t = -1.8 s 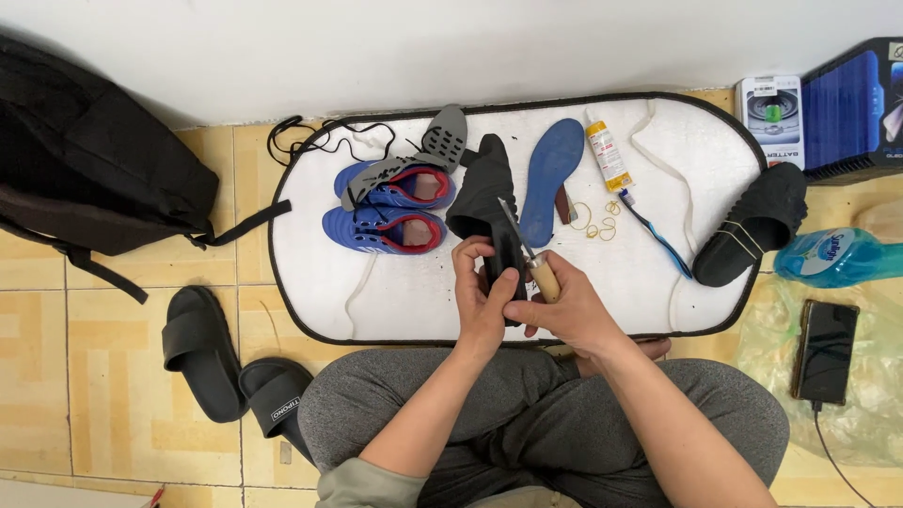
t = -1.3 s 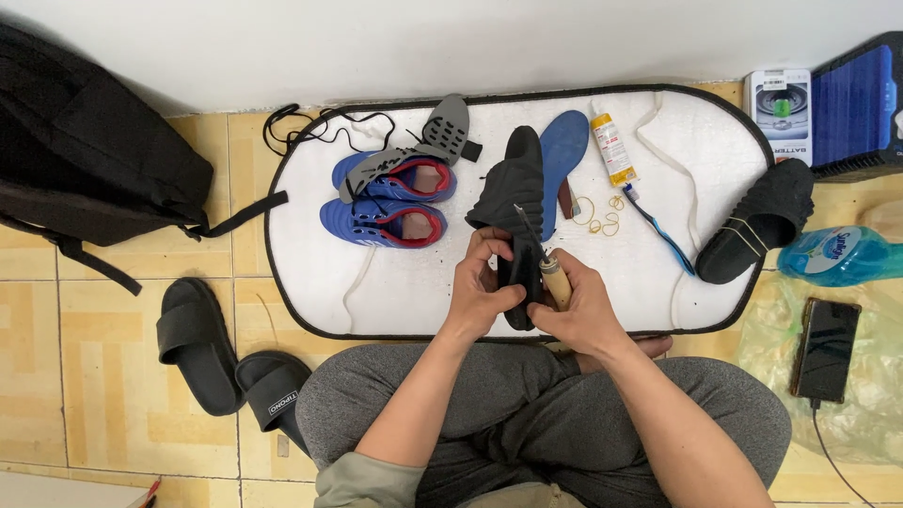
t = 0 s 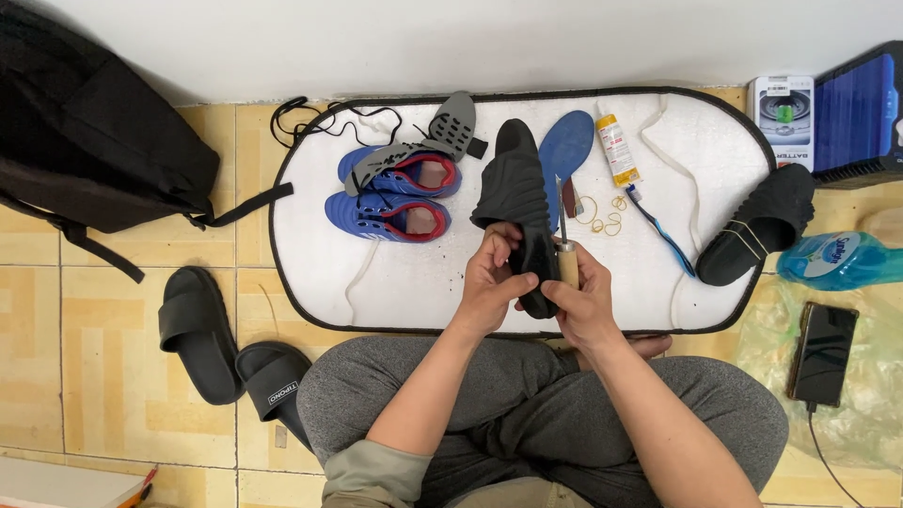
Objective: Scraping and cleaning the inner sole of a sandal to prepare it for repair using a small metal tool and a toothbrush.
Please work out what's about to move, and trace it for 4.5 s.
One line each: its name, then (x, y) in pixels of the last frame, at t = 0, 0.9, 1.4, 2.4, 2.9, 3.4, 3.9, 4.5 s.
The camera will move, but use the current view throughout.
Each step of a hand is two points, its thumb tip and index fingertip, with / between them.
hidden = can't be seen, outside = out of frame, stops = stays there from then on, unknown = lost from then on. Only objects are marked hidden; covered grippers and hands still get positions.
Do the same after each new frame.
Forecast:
black ridged slide sandal: (519, 212) (501, 217) (490, 221) (439, 227) (443, 227) (449, 232) (455, 231) (447, 225)
metal scraping tool with wooden handle: (566, 247) (559, 251) (563, 259) (522, 354) (526, 357) (508, 334) (514, 331) (508, 324)
left hand: (539, 277)/(497, 267) (505, 227)/(474, 228) (520, 262)/(511, 225) (447, 229)/(464, 218) (456, 229)/(472, 220) (468, 238)/(479, 235) (458, 242)/(481, 243) (447, 235)/(469, 236)
right hand: (533, 286)/(535, 243) (526, 280)/(530, 251) (524, 296)/(531, 259) (533, 378)/(544, 354) (541, 380)/(539, 356) (520, 356)/(518, 333) (526, 351)/(521, 332) (520, 343)/(515, 326)

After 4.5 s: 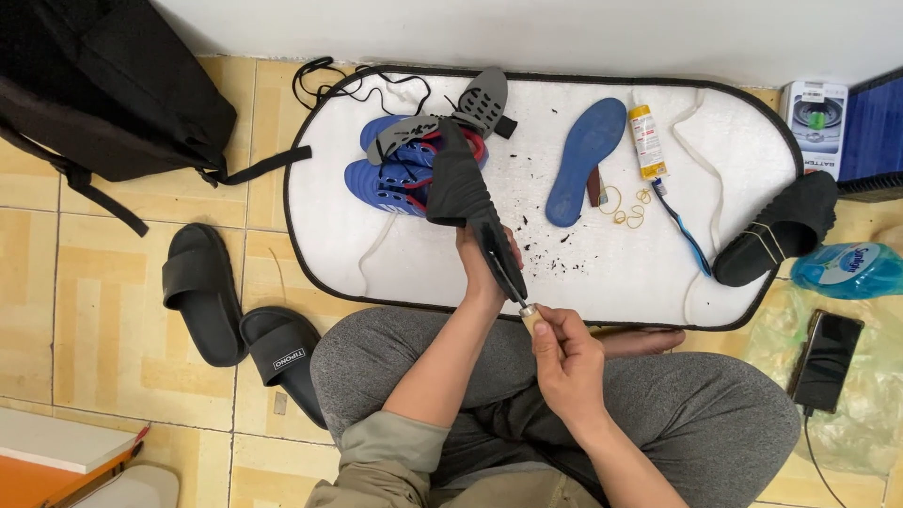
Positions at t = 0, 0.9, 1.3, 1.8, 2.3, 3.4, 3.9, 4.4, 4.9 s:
metal scraping tool with wooden handle: (528, 310) (529, 319) (533, 311) (532, 317) (532, 310) (534, 321) (536, 329) (533, 317) (527, 319)
left hand: (469, 215)/(491, 219) (470, 215)/(490, 214) (462, 212)/(481, 208) (454, 210)/(470, 200) (457, 210)/(468, 197) (458, 213)/(473, 204) stops
right hand: (539, 330)/(534, 313) (538, 336)/(539, 322) (539, 329)/(543, 313) (537, 333)/(548, 314) (537, 323)/(549, 305) (537, 336)/(549, 323) (539, 346)/(553, 329) (535, 328)/(546, 315) (528, 336)/(542, 323)

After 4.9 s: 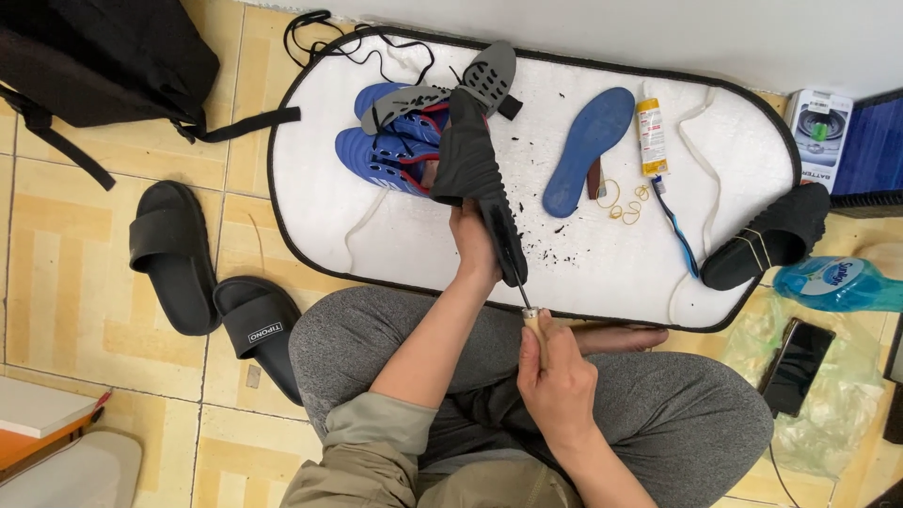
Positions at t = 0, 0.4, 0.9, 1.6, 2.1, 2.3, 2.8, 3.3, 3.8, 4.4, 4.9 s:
black ridged slide sandal: (476, 179) (474, 179) (489, 180) (473, 178) (505, 187) (493, 180) (479, 177) (492, 185) (483, 178) stops
metal scraping tool with wooden handle: (531, 313) (533, 319) (534, 308) (528, 316) (538, 297) (531, 292) (533, 316) (529, 294) (537, 317) (528, 293) (533, 310)
left hand: (466, 197)/(486, 188) (465, 196)/(482, 188) (473, 196)/(489, 185) (462, 192)/(482, 189) (485, 202)/(497, 193) (476, 194)/(495, 188) (464, 194)/(485, 192) (475, 192)/(484, 192) (466, 195)/(484, 186) (472, 186)/(481, 187) (471, 188)/(479, 188)
right hand: (530, 331)/(546, 319) (533, 337)/(547, 321) (532, 323)/(547, 313) (530, 333)/(545, 317) (536, 313)/(552, 299) (531, 309)/(546, 297) (533, 333)/(548, 322) (525, 308)/(536, 305) (536, 333)/(553, 322) (525, 308)/(536, 302) (527, 322)/(540, 317)

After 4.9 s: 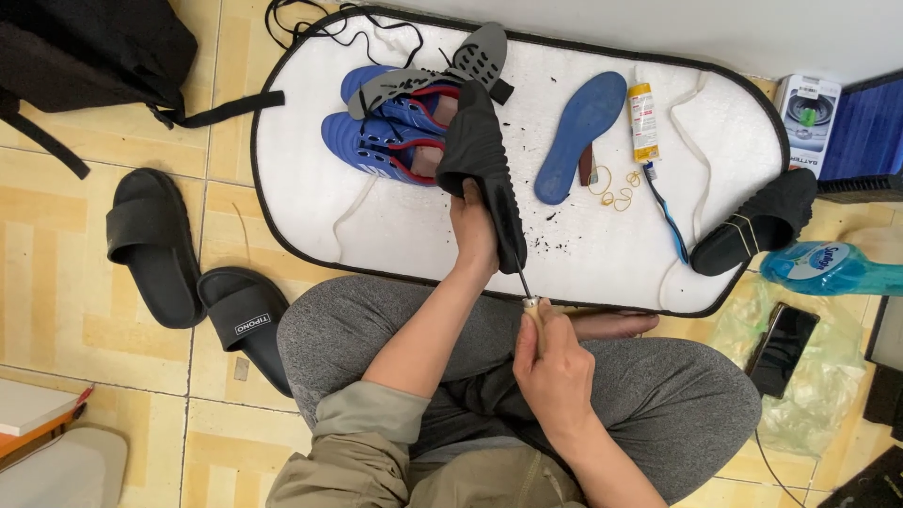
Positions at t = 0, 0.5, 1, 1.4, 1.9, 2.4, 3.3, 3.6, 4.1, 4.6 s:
black ridged slide sandal: (481, 167) (476, 166) (484, 169) (489, 170) (489, 175) (482, 174) (482, 176) (483, 175) (494, 181) (474, 177)
metal scraping tool with wooden handle: (531, 302) (524, 295) (535, 312) (539, 304) (533, 286) (533, 311) (530, 308) (532, 314) (532, 279) (526, 306)
left hand: (466, 178)/(474, 178) (460, 179)/(467, 181) (466, 187)/(487, 186) (475, 186)/(491, 181) (477, 186)/(487, 185) (468, 182)/(476, 183) (467, 185)/(472, 190) (467, 193)/(483, 194) (473, 183)/(470, 187) (459, 186)/(465, 190)
right hand: (524, 315)/(538, 310) (521, 307)/(532, 301) (535, 327)/(549, 315) (538, 318)/(553, 304) (529, 298)/(540, 294) (528, 324)/(538, 320) (524, 321)/(535, 318) (530, 332)/(545, 315) (527, 287)/(537, 281) (520, 318)/(532, 317)

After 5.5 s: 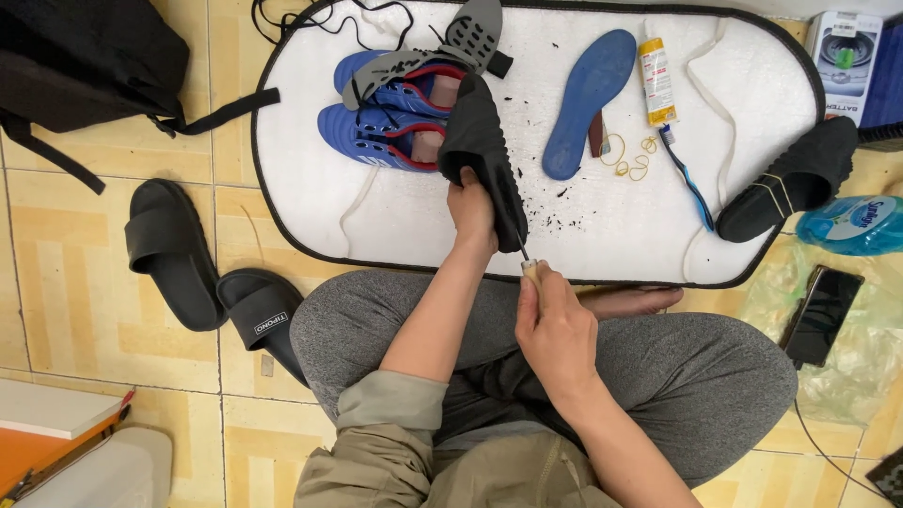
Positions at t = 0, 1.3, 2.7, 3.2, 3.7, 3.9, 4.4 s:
black ridged slide sandal: (483, 155) (465, 141) (472, 151) (473, 151) (487, 156) (470, 153) (467, 148)
metal scraping tool with wooden handle: (529, 265) (569, 313) (544, 303) (546, 304) (539, 289) (545, 309) (543, 308)
left hand: (463, 165)/(472, 169) (455, 163)/(477, 158) (498, 168)/(504, 167) (490, 164)/(505, 159) (502, 174)/(517, 180) (493, 172)/(509, 189) (484, 167)/(507, 180)
right hand: (525, 278)/(535, 272) (574, 334)/(589, 312) (551, 318)/(547, 304) (554, 318)/(552, 307) (545, 302)/(542, 293) (549, 324)/(552, 313) (547, 323)/(547, 313)

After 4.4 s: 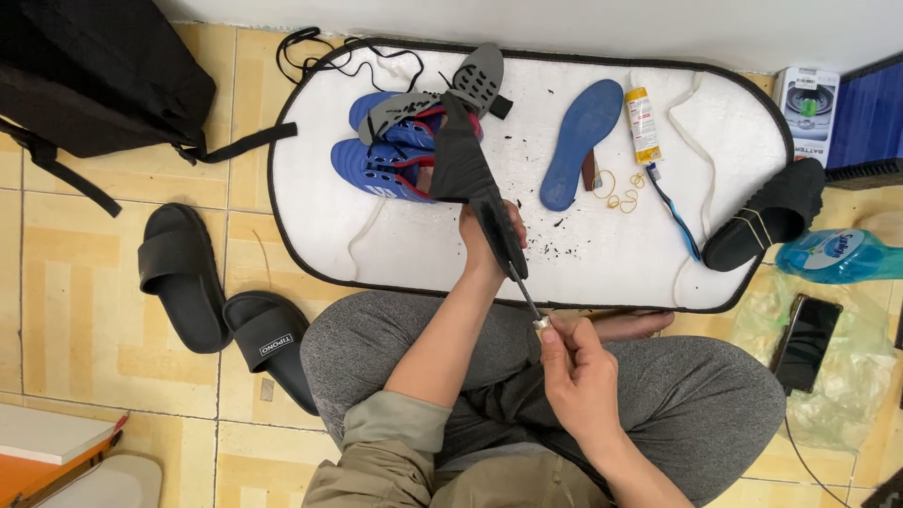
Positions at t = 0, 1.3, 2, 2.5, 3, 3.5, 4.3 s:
black ridged slide sandal: (471, 179) (481, 179) (501, 181) stops
metal scraping tool with wooden handle: (542, 323) (536, 306) (547, 294) (547, 309) (547, 301) (545, 301) (551, 315)
left hand: (487, 196)/(508, 208) (471, 196)/(491, 192) stops
right hand: (547, 336)/(546, 328) (538, 317)/(543, 311) (545, 299)/(553, 297) (542, 319)/(552, 320) (541, 305)/(551, 306) (539, 307)/(550, 303) (549, 325)/(562, 315)

